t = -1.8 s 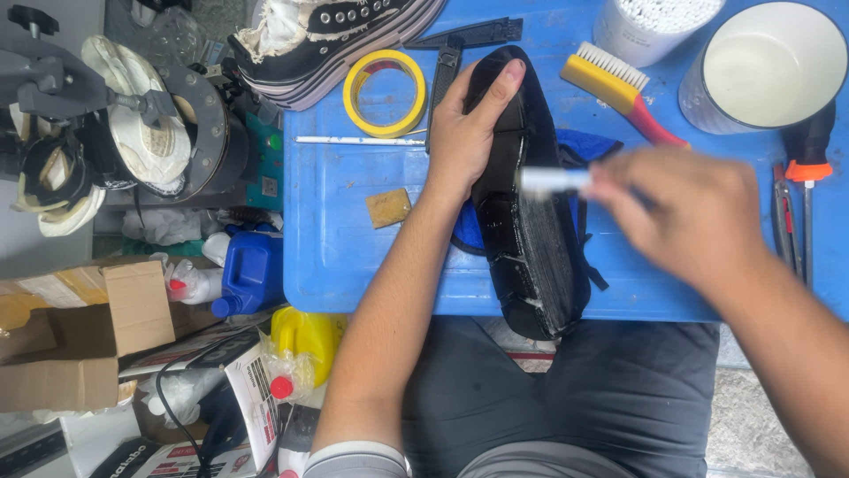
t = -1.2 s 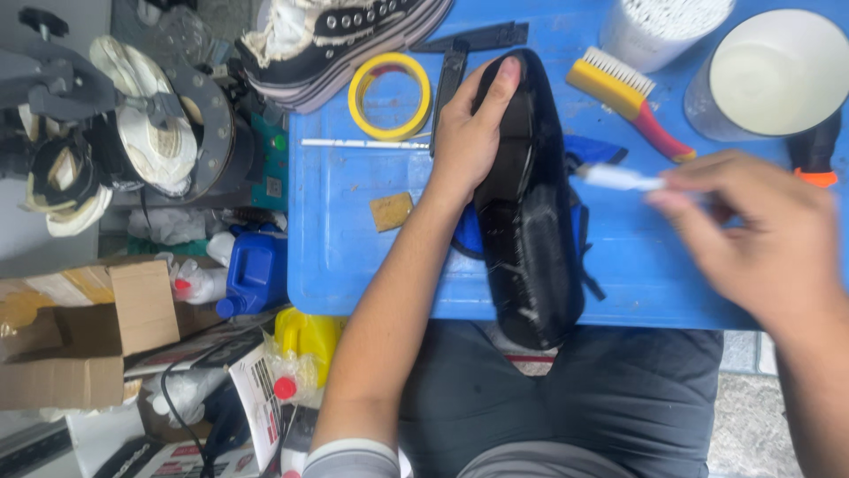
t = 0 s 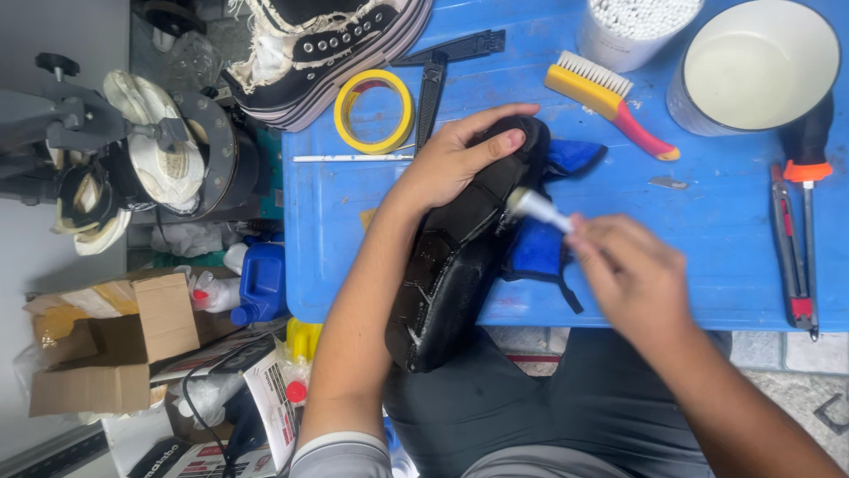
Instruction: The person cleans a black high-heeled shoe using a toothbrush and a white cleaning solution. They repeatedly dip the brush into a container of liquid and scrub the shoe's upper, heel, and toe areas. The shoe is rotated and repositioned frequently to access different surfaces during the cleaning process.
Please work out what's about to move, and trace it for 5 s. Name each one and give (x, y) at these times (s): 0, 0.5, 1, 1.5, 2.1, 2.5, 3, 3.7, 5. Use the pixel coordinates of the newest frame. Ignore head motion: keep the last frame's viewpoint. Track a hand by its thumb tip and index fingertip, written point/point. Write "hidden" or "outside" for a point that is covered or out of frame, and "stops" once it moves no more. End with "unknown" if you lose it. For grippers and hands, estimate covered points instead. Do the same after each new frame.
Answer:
white toothbrush: (564, 223) (516, 278) (572, 204) (552, 231) (567, 202) (792, 88) (820, 95) (557, 195) (560, 221)
left hand: (518, 140)/(534, 113) (520, 138)/(534, 108) (507, 130)/(531, 112) (501, 125)/(528, 108) (503, 126)/(530, 110) (509, 120)/(538, 106) (497, 123)/(527, 122) (493, 124)/(510, 122) (486, 123)/(505, 117)
right hand: (576, 235)/(577, 227) (532, 298)/(535, 283) (576, 216)/(580, 208) (553, 239)/(565, 237) (575, 219)/(584, 212) (815, 96)/(839, 82) (835, 92)/(844, 93) (569, 211)/(566, 195) (558, 233)/(566, 235)

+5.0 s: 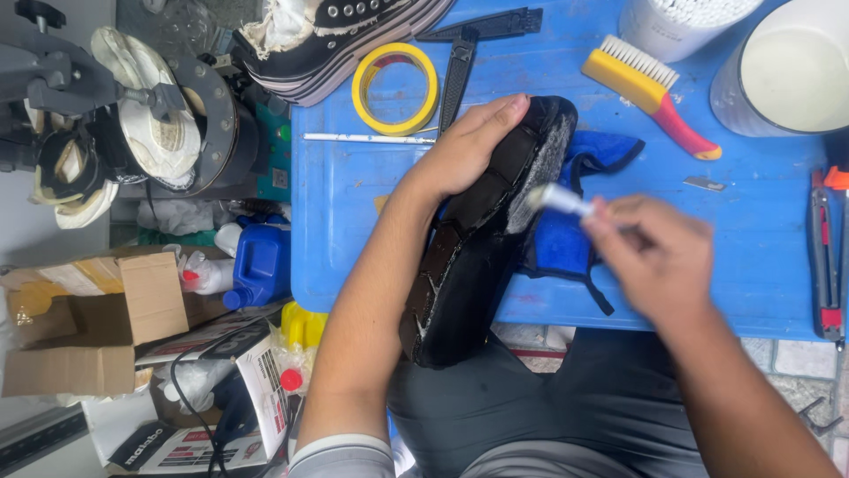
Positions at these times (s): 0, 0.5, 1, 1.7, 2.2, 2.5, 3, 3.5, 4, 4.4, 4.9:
white toothbrush: (592, 212) (576, 251) (564, 265) (558, 249) (617, 159) (610, 144) (560, 239) (593, 192) (743, 95) (825, 104) (583, 219)
left hand: (518, 105)/(533, 100) (523, 95)/(544, 104) (523, 97)/(547, 105) (531, 101)/(545, 102) (525, 101)/(549, 115) (523, 103)/(543, 117) (505, 87)/(541, 109) (505, 94)/(541, 114) (513, 91)/(541, 116) (515, 82)/(546, 107) (515, 93)/(544, 123)
right hand: (589, 225)/(596, 227) (575, 256)/(588, 251) (565, 265)/(581, 262) (572, 245)/(608, 261) (608, 173)/(632, 175) (608, 153)/(620, 150) (567, 240)/(580, 236) (587, 220)/(590, 219) (745, 126)/(759, 132) (840, 116)/outside (596, 233)/(606, 220)

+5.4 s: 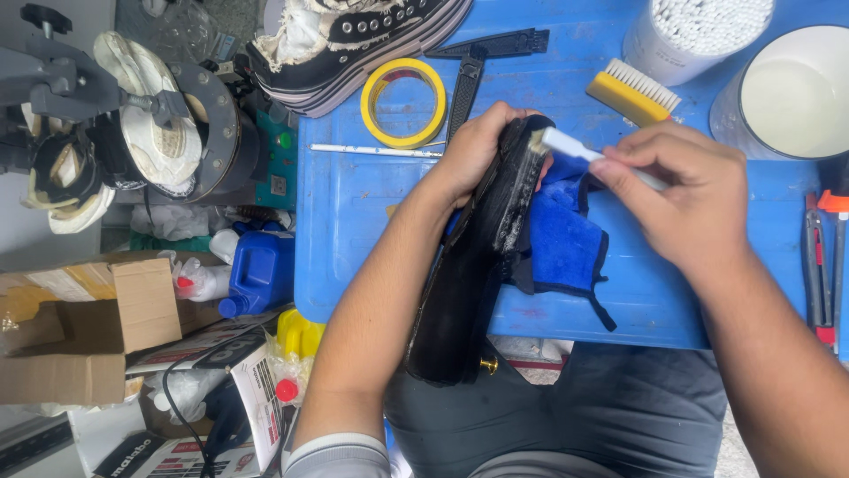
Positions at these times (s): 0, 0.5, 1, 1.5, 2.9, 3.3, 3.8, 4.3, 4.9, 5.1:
black suede loafer: (475, 252) (484, 248) (487, 249) (505, 233) (521, 222) stops
white toothbrush: (597, 158) (555, 255) (520, 353) outside (592, 353) (560, 241) (559, 241) (592, 328) (593, 333) (584, 232)
left hand: (514, 112)/(550, 134) (514, 103)/(550, 121) (520, 105)/(548, 127) (491, 64)/(526, 103) (483, 69)/(530, 80) (481, 66)/(534, 79) (480, 65)/(535, 80) stops
right hand: (592, 177)/(606, 176) (558, 263)/(570, 257) (531, 353)/(542, 341) outside (599, 365)/(611, 349) (570, 258)/(609, 256) (565, 259)/(606, 260) (608, 339)/(629, 325) (593, 341)/(617, 329) (587, 240)/(607, 237)

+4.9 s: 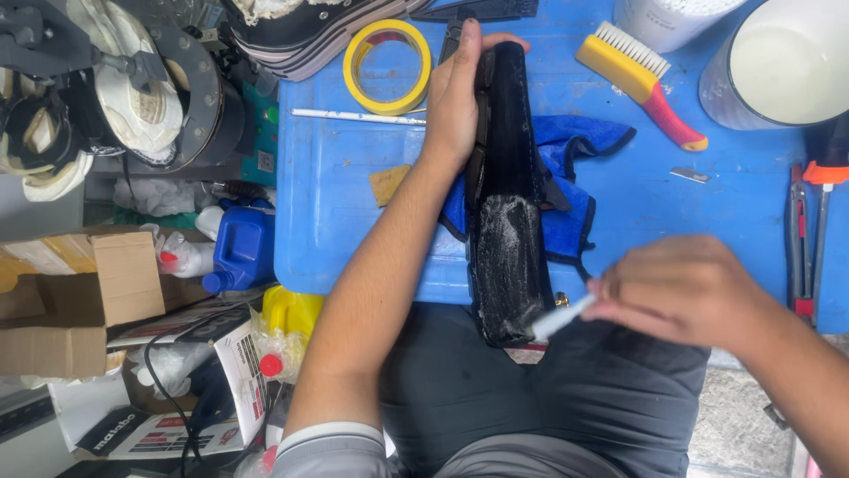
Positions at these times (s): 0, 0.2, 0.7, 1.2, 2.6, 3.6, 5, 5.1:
black suede loafer: (507, 197) (509, 194) (507, 193) (507, 194) (513, 207) (520, 202) (537, 200) (541, 204)
white toothbrush: (584, 305) (576, 203) (574, 250) (572, 248) (565, 73) (689, 200) (724, 185) (737, 184)
left hand: (464, 29)/(521, 48) (464, 23)/(524, 46) (459, 23)/(521, 47) (454, 22)/(518, 47) (481, 34)/(529, 30) (552, 238)/(481, 117) (505, 215)/(493, 127) (513, 220)/(493, 131)
right hand: (583, 314)/(608, 302) (579, 211)/(599, 209) (582, 259)/(590, 265) (577, 258)/(586, 255) (573, 84)/(597, 83) (683, 208)/(706, 201) (710, 200)/(732, 194) (723, 198)/(741, 191)

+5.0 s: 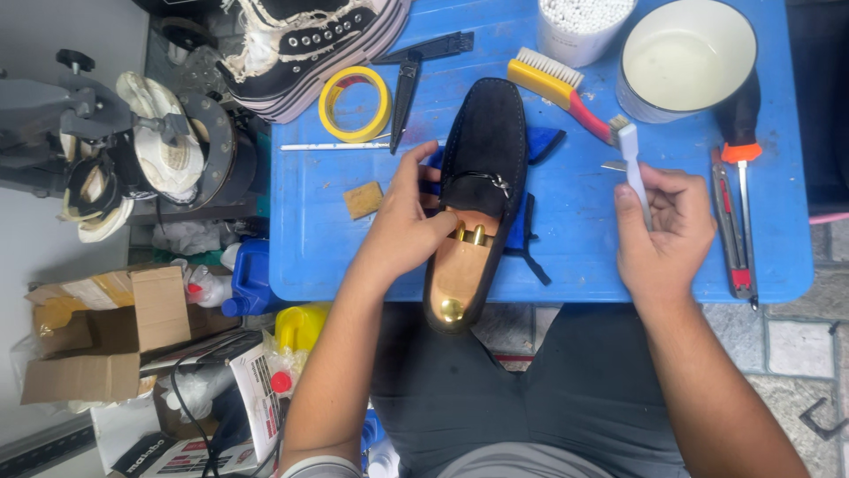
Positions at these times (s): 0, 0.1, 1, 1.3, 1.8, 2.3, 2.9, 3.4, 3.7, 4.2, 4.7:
black suede loafer: (478, 202) (477, 204) (449, 200) (470, 221) (472, 232) (465, 228) (468, 220) (476, 211) (469, 211) (447, 197) (448, 170)
white toothbrush: (634, 175) (641, 173) (728, 52) (617, 146) (549, 232) (560, 221) (593, 138) (535, 222) (555, 152) (596, 149) (701, 98)
blue cloth with black trim: (523, 191) (523, 191) (523, 191) (458, 179) (454, 155) (454, 155) (454, 155) (456, 145) (455, 147) (491, 174) (442, 139)
left hand: (450, 216)/(435, 145) (453, 218)/(432, 148) (384, 262)/(396, 270) (377, 276)/(384, 286) (385, 265)/(387, 277) (408, 255)/(419, 184) (430, 204)/(460, 160) (442, 192)/(455, 155) (435, 195)/(448, 155) (408, 181)/(418, 151) (417, 148)/(418, 123)
right hand: (625, 190)/(642, 182) (632, 186)/(646, 179) (733, 78)/(750, 57) (632, 162)/(633, 144) (571, 231)/(579, 226) (560, 236)/(569, 224) (595, 148)/(613, 143) (546, 219)/(564, 222) (561, 163)/(577, 160) (587, 165)/(599, 146) (704, 137)/(720, 123)

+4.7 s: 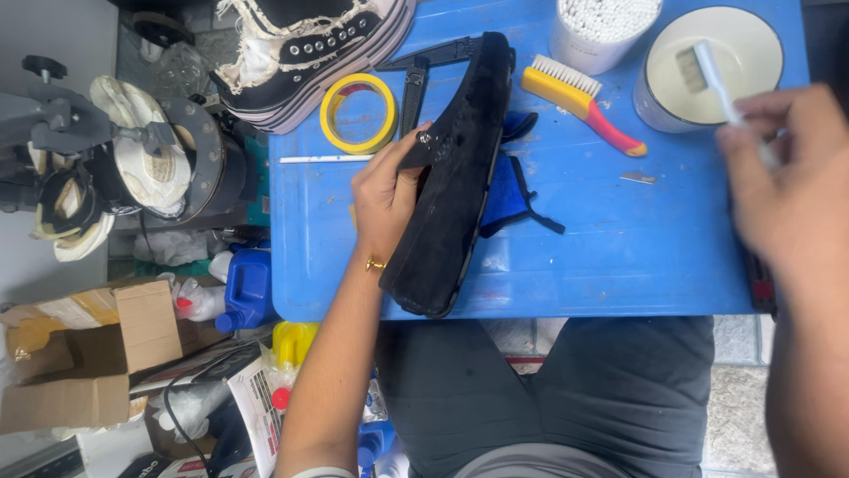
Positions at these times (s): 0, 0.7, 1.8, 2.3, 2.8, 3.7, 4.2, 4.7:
black suede loafer: (455, 178) (469, 196) (466, 209) (464, 210) (466, 209) (460, 189) stops
white toothbrush: (724, 101) (712, 85) (552, 189) (513, 250) (565, 178) (781, 33) (774, 45) (498, 264)
left hand: (421, 155)/(421, 128) (428, 181)/(442, 144) (424, 197)/(440, 156) (430, 191)/(441, 152) (435, 193)/(445, 154) (431, 174)/(430, 140) (436, 179)/(435, 138) (434, 181)/(435, 141)
right hand: (727, 142)/(744, 127) (726, 108)/(732, 94) (560, 193)/(565, 187) (530, 264)/(535, 255) (578, 187)/(584, 179) (778, 68)/(777, 61) (757, 97)/(760, 95) (511, 272)/(518, 270)

